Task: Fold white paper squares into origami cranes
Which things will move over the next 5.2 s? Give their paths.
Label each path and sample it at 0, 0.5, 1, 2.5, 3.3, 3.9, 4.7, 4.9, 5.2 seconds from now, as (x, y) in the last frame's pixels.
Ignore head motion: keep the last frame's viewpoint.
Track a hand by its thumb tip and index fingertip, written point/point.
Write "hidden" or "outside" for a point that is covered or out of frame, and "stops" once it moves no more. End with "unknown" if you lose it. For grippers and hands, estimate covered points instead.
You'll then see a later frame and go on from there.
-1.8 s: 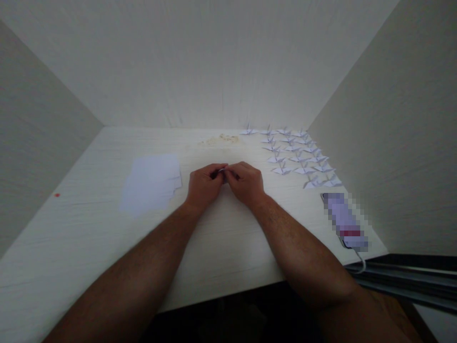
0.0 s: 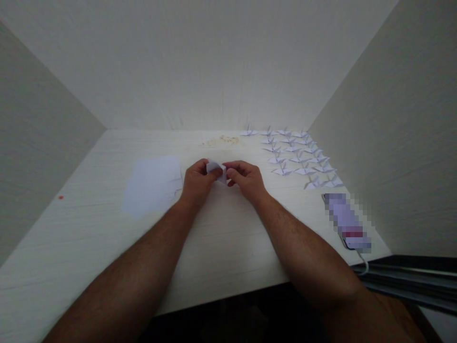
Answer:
partly folded white origami paper: (217, 171) (218, 172) (217, 169) (225, 179) (224, 179) (226, 183) (224, 185) stops
right hand: (225, 171)/(223, 167) (225, 170)/(226, 169) (225, 172)/(227, 172) (226, 172)/(231, 175) (224, 173)/(228, 176) (226, 174)/(231, 178) (223, 173)/(229, 181) stops

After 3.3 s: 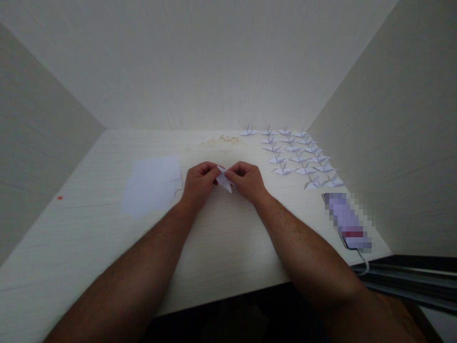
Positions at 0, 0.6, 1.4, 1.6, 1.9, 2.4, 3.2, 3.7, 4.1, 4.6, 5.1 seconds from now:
partly folded white origami paper: (224, 179) (226, 183) (224, 185) (223, 186) (221, 188) (228, 166) (229, 171) (230, 171) (229, 172) stops
left hand: (221, 170)/(223, 171) (222, 170)/(222, 173) (223, 170)/(221, 174) (222, 170)/(221, 175) (222, 171)/(220, 176) (229, 173)/(222, 163) (228, 174)/(227, 168) (231, 176)/(230, 169) (229, 177)/(229, 168) (226, 174)/(225, 165) (224, 172)/(223, 167)
right hand: (224, 172)/(228, 176) (226, 174)/(231, 178) (223, 173)/(229, 180) (223, 175)/(228, 182) (222, 176)/(227, 183) (230, 169)/(235, 166) (228, 172)/(231, 171) (230, 172)/(232, 172) stops

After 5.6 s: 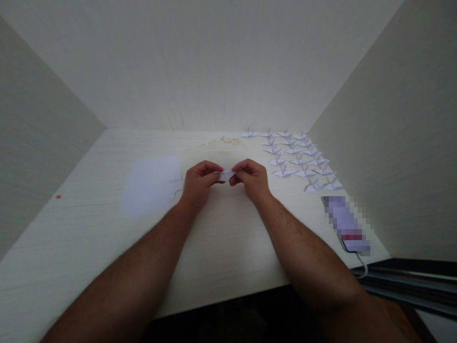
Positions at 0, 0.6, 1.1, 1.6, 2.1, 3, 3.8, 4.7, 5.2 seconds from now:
partly folded white origami paper: (226, 175) (226, 173) (225, 171) (225, 171) (225, 172) (226, 171) (226, 171) (225, 166) (222, 168)

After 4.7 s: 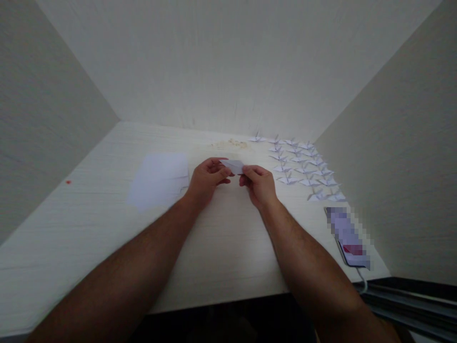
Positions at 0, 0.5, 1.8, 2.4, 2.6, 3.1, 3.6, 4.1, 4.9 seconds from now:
partly folded white origami paper: (233, 167) (229, 168) (227, 168) (229, 175) stops
left hand: (233, 170)/(228, 165) (234, 171)/(230, 177) (232, 170)/(230, 172) (234, 175)/(233, 181) (231, 175)/(231, 182) (229, 172)/(228, 181) (230, 171)/(229, 177) stops
right hand: (242, 167)/(243, 171) (238, 171)/(236, 167) (237, 173)/(232, 173) (238, 174)/(237, 177) (236, 174)/(233, 177) (235, 176)/(229, 177) (236, 175)/(231, 174) (236, 172)/(237, 175) (234, 173)/(236, 177)

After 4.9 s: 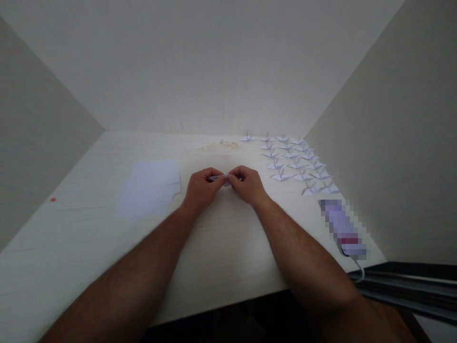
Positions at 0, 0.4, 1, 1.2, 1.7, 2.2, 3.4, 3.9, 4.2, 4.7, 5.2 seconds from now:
left hand: (226, 177)/(224, 179) (226, 177)/(224, 177) (221, 175)/(224, 174) (221, 175)/(224, 175) (220, 171)/(227, 169) (227, 179)/(221, 176) (224, 177)/(223, 179) (224, 173)/(222, 175) stops

